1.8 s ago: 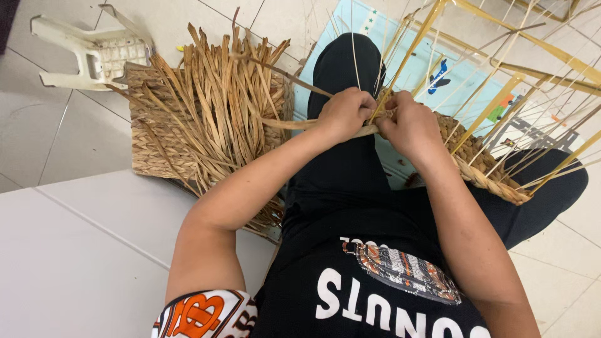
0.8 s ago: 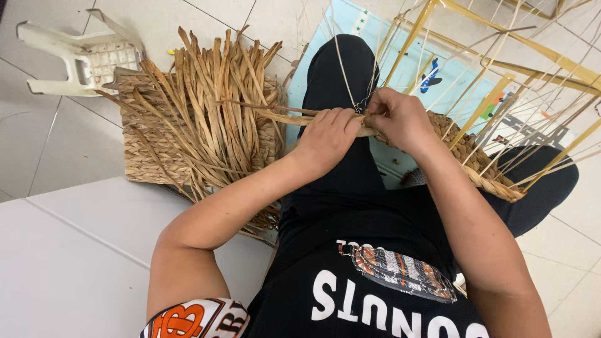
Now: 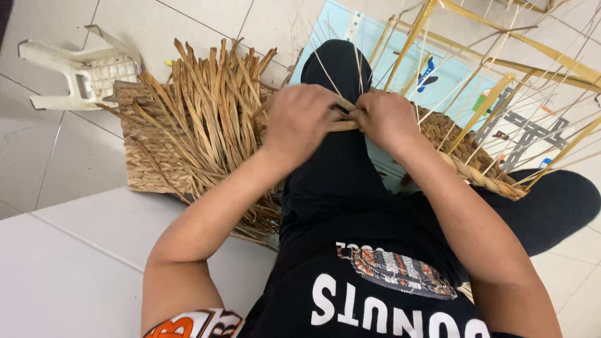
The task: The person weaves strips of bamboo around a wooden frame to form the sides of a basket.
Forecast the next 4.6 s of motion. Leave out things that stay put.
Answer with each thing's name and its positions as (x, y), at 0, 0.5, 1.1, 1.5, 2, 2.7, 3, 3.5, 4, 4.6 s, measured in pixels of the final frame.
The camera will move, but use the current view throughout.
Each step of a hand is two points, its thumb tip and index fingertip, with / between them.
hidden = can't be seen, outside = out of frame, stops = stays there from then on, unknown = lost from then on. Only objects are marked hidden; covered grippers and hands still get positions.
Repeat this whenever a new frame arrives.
yellow basket frame with woven base: (488, 101) (504, 92) (487, 116) (440, 103) (427, 104) (409, 112) (414, 105) (410, 102) (411, 102) (417, 103)
wide tan weaving strip: (340, 126) (379, 174) (409, 266) (391, 209) (366, 213) (344, 215) (372, 224) (383, 222) stops
thin tan weaving strip: hidden (418, 76) (411, 177) (396, 136) (385, 132) (362, 155) (365, 149) (409, 160) (397, 158) (333, 154)
left hand: (335, 110)/(329, 95) (350, 97)/(346, 81) (334, 36)/(318, 37) (341, 31)/(320, 42) (360, 53)/(321, 33) (301, 58)/(301, 63) (415, 194)/(432, 193) (465, 201)/(465, 196) (463, 228)/(501, 218) (428, 186)/(440, 183)
right hand: (350, 112)/(359, 112) (493, 151)/(495, 149) (550, 235)/(559, 230) (508, 188)/(512, 184) (481, 188)/(478, 186) (454, 205)/(456, 200) (457, 199)/(460, 196) (448, 209)/(450, 206) (444, 193)/(442, 193) (448, 201)/(447, 193)

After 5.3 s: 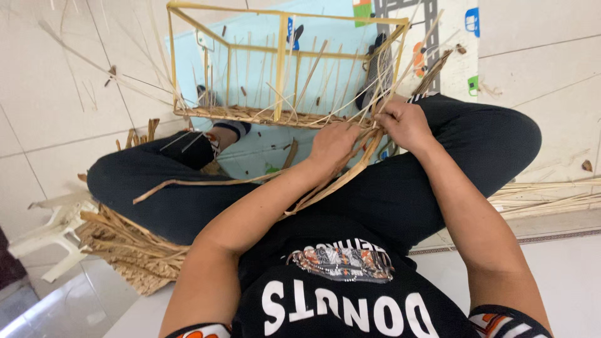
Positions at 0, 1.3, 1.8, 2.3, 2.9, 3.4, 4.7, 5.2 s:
wide tan weaving strip: (340, 182) (262, 145) (268, 174) (265, 122) (262, 120) (265, 117) (272, 138) (263, 130)
thin tan weaving strip: (244, 181) (235, 177) (243, 146) (252, 146) (254, 147) hidden hidden hidden
left hand: (355, 142)/(355, 133) (343, 153)/(348, 144) (374, 119)/(371, 120) (362, 143)/(380, 123) (330, 127)/(334, 121) (344, 138)/(345, 132) (339, 177)/(340, 168) (344, 144)/(341, 138)
right hand: (378, 117)/(378, 115) (372, 123)/(377, 118) (379, 136)/(374, 126) (362, 123)/(366, 119) (365, 111)/(367, 108) (371, 112)/(372, 115) (364, 127)/(359, 120) (362, 133)/(358, 128)

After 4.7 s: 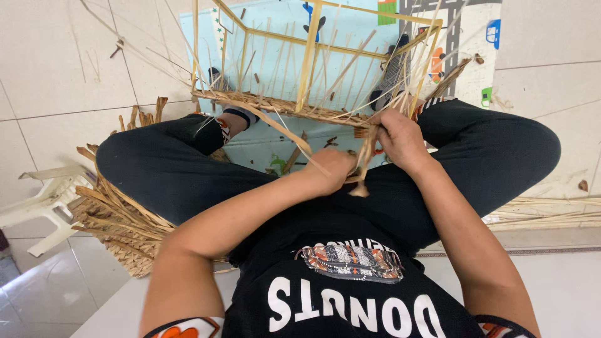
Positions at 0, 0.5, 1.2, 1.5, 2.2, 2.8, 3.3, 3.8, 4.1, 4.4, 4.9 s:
yellow basket frame with woven base: (310, 61) (308, 60) (311, 60) (312, 60) (312, 61) (315, 61) (317, 59) (317, 57) (317, 61) (324, 60) (319, 61)
wide tan weaving strip: (284, 131) (276, 122) (268, 113) (265, 108) (247, 113) (275, 106) (282, 107) (305, 113) (302, 121) (315, 140) (319, 167)
thin tan weaving strip: hidden hidden (292, 86) hidden hidden hidden (282, 81) (308, 200) (304, 195) (305, 196) (298, 201)
left hand: (347, 176)/(349, 166) (357, 143)/(355, 136) (357, 136)/(369, 115) (334, 122)/(335, 119) (329, 112)/(331, 110) (332, 133)/(336, 119) (329, 139)/(328, 132) (296, 209)/(295, 213) (304, 155)/(329, 140) (314, 125)/(329, 98) (371, 124)/(372, 111)
right hand: (378, 128)/(374, 120) (375, 134)/(372, 129) (365, 130)/(362, 125) (366, 118)/(365, 114) (369, 115)/(379, 109) (362, 124)/(368, 121) (363, 125)/(368, 123) (366, 123)/(371, 120) (370, 127)/(373, 123) (373, 130)/(374, 124) (370, 136)/(371, 132)

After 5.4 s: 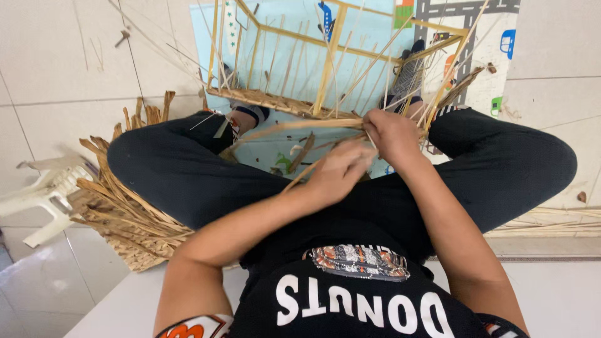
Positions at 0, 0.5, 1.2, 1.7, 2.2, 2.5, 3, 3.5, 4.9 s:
yellow basket frame with woven base: (332, 59) (333, 56) (338, 56) (339, 60) (343, 66) (339, 66) (339, 64) (341, 65) (358, 66)
wide tan weaving strip: (300, 125) (288, 103) (292, 103) (274, 146) (271, 141) (275, 172) (334, 59) (273, 99) (362, 132)
thin tan weaving strip: (300, 176) (288, 138) hidden hidden hidden hidden hidden hidden hidden
left hand: (362, 158)/(367, 152) (344, 126)/(347, 121) (343, 116)/(344, 114) (350, 147)/(353, 140) (369, 126)/(371, 120) (352, 125)/(350, 122) (338, 124)/(331, 89) (366, 161)/(377, 156) (335, 140)/(339, 133)
right hand: (366, 126)/(369, 123) (372, 112)/(369, 109) (378, 111)/(385, 105) (364, 123)/(361, 115) (372, 143)/(373, 140) (368, 144)/(367, 138) (354, 123)/(355, 121) (359, 135)/(355, 127) (383, 114)/(383, 113)

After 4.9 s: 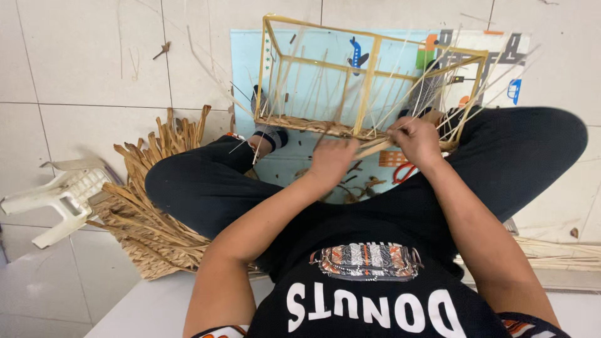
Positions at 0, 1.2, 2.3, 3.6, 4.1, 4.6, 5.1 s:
yellow basket frame with woven base: (368, 86) (351, 83) stops
wide tan weaving strip: (371, 147) (358, 132) (302, 195) (266, 156) (229, 163) (280, 162) (241, 208)
left hand: (345, 154)/(349, 148) (351, 129)/(342, 129) (371, 170)/(377, 160) (340, 120)/(340, 119) (316, 133)/(312, 124) (331, 170)/(333, 166) (360, 129)/(360, 126)
right hand: (391, 132)/(391, 130) (364, 140)/(369, 127) (362, 134)/(362, 128) (371, 122)/(373, 116) (351, 133)/(354, 127) (359, 127)/(364, 124) (367, 141)/(365, 134)

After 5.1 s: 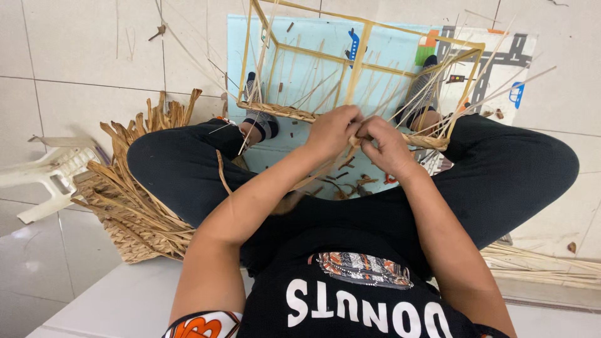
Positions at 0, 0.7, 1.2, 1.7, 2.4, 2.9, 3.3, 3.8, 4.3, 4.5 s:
yellow basket frame with woven base: (355, 80) (355, 79) (355, 78) (348, 84) (348, 80) (344, 78) (336, 93) (359, 83) stops
wide tan weaving strip: (233, 202) (227, 186) (243, 197) (292, 172) (292, 167) (295, 168) (205, 151) (220, 170) (222, 183) (227, 188)
long tan strip with curled tip: hidden hidden hidden hidden (136, 177) (102, 170) (285, 171) (235, 149) (230, 140) (236, 148)
left hand: (357, 130)/(357, 126) (336, 128)/(341, 112) (320, 140)/(322, 132) (71, 158)/(76, 159) (162, 183)/(155, 190) (105, 173)/(111, 171) (251, 176)/(261, 166) (306, 173)/(308, 131) (347, 140)/(346, 134) (349, 147)/(349, 138)
right hand: (364, 142)/(362, 135) (357, 131)/(352, 124) (356, 117)/(355, 112) (369, 122)/(371, 110) (380, 125)/(383, 119) (383, 121)/(386, 118) (345, 178)/(337, 150) (385, 135)/(382, 127) (368, 138)/(367, 131) (372, 132)/(374, 121)

